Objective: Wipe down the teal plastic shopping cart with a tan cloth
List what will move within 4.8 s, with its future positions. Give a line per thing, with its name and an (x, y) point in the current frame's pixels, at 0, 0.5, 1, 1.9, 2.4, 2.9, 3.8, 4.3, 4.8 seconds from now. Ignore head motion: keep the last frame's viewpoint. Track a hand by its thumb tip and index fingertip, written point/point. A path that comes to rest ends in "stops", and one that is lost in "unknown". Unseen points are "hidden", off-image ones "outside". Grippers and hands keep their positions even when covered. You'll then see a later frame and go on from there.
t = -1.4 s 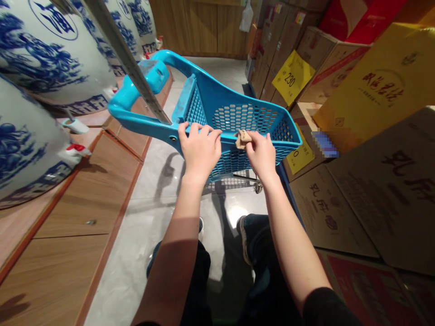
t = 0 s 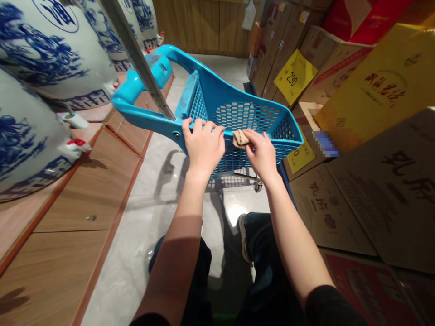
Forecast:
tan cloth: (240, 139) (239, 138) (240, 138) (246, 138) (254, 139) (255, 138) (256, 138) (260, 138) (252, 138)
right hand: (249, 146)/(238, 134) (247, 144)/(236, 134) (247, 145)/(237, 133) (252, 146)/(242, 134) (259, 146)/(249, 136) (260, 145)/(251, 135) (261, 144)/(250, 135) (264, 145)/(255, 134) (257, 144)/(249, 134)

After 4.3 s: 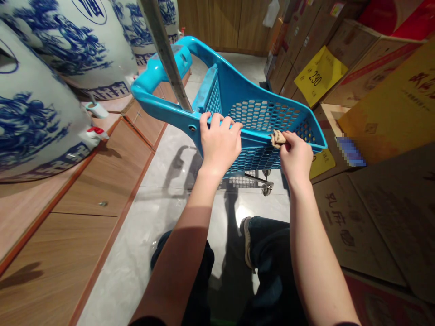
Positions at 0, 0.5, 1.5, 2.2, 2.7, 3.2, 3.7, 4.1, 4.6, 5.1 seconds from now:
tan cloth: (277, 139) (269, 138) (256, 136) (271, 137) (280, 140) (278, 138) (277, 137) (270, 137) stops
right hand: (281, 147)/(273, 134) (274, 145)/(266, 133) (265, 147)/(255, 131) (275, 145)/(266, 133) (285, 145)/(275, 137) (283, 145)/(273, 136) (281, 144)/(271, 135) (276, 144)/(265, 134) stops

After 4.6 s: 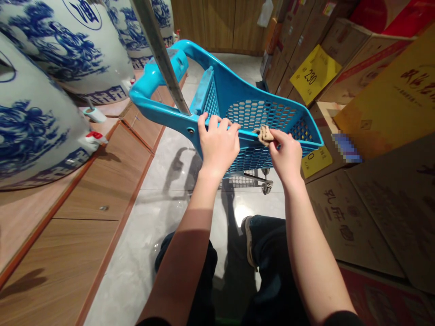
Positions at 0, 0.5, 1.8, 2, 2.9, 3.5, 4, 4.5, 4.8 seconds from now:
teal plastic shopping cart: (235, 110) (235, 110) (236, 109) (235, 109) (236, 112) (235, 116) (235, 116) (238, 114) (245, 110)
tan cloth: (265, 135) (264, 136) (260, 137) (274, 134) (246, 135) (251, 134) (237, 134) (247, 126) (263, 125)
left hand: (241, 139)/(242, 129) (236, 130)/(240, 130) (236, 133)/(242, 130) (237, 133)/(243, 130) (216, 127)/(228, 123) (198, 123)/(202, 117) (199, 125)/(205, 119) (219, 127)/(229, 122) (227, 131)/(239, 124)
right hand: (271, 144)/(261, 133) (271, 143)/(261, 133) (265, 142)/(264, 139) (279, 138)/(275, 132) (254, 144)/(244, 129) (255, 141)/(247, 127) (244, 144)/(234, 124) (250, 138)/(244, 116) (262, 136)/(255, 118)

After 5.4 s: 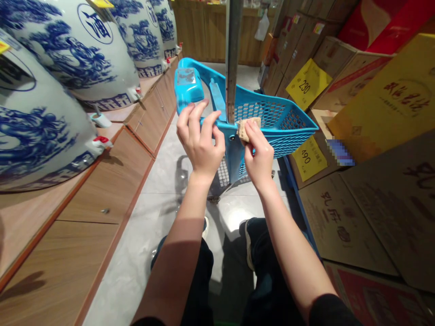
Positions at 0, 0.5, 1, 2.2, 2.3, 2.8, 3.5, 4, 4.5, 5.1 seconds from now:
tan cloth: (247, 128) (243, 127) (247, 130) (262, 131) (251, 130) (245, 128) (255, 131) (252, 131) (257, 131) (245, 134)
left hand: (212, 130)/(221, 116) (210, 127)/(218, 120) (233, 136)/(242, 124) (227, 135)/(237, 125) (227, 134)/(236, 126) (226, 134)/(235, 125) (238, 140)/(244, 124) (232, 138)/(245, 125) stops
right hand: (249, 144)/(240, 124) (247, 144)/(237, 124) (253, 143)/(244, 123) (263, 138)/(255, 126) (252, 141)/(243, 125) (246, 145)/(236, 126) (256, 141)/(249, 123) (256, 141)/(246, 123) (260, 141)/(251, 127) (242, 146)/(235, 138)

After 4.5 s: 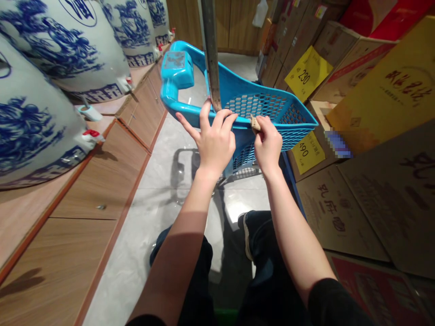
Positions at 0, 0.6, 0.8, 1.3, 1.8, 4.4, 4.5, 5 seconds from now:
tan cloth: (255, 123) (242, 126) (253, 128) (251, 129) (240, 128) (247, 131) (238, 129) (244, 130)
right hand: (258, 134)/(249, 119) (240, 139)/(233, 130) (251, 133)/(244, 129) (251, 138)/(243, 131) (238, 144)/(230, 129) (246, 140)/(239, 130) (239, 142)/(233, 130) (249, 138)/(241, 132)

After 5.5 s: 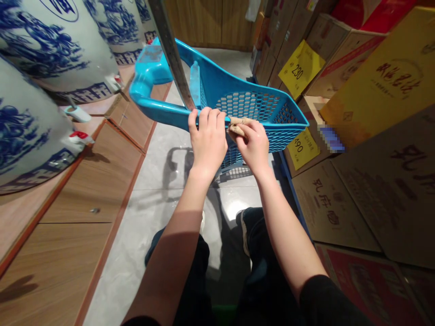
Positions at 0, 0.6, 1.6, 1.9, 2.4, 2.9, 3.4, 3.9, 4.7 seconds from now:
tan cloth: (237, 128) (248, 129) (237, 130) (248, 132) (249, 132) (246, 133) (245, 134) (236, 133) (253, 134)
left hand: (227, 130)/(233, 114) (223, 130)/(233, 116) (219, 131)/(227, 116) (218, 131)/(224, 116) (215, 128)/(224, 117) (215, 130)/(223, 118) (214, 129)/(224, 119) (218, 131)/(226, 119) (218, 130)/(226, 118)
right hand: (240, 135)/(231, 130) (247, 135)/(241, 131) (238, 139)/(230, 132) (249, 138)/(241, 134) (249, 140)/(242, 133) (248, 141)/(240, 133) (249, 141)/(240, 134) (243, 143)/(234, 134) (255, 142)/(248, 135)

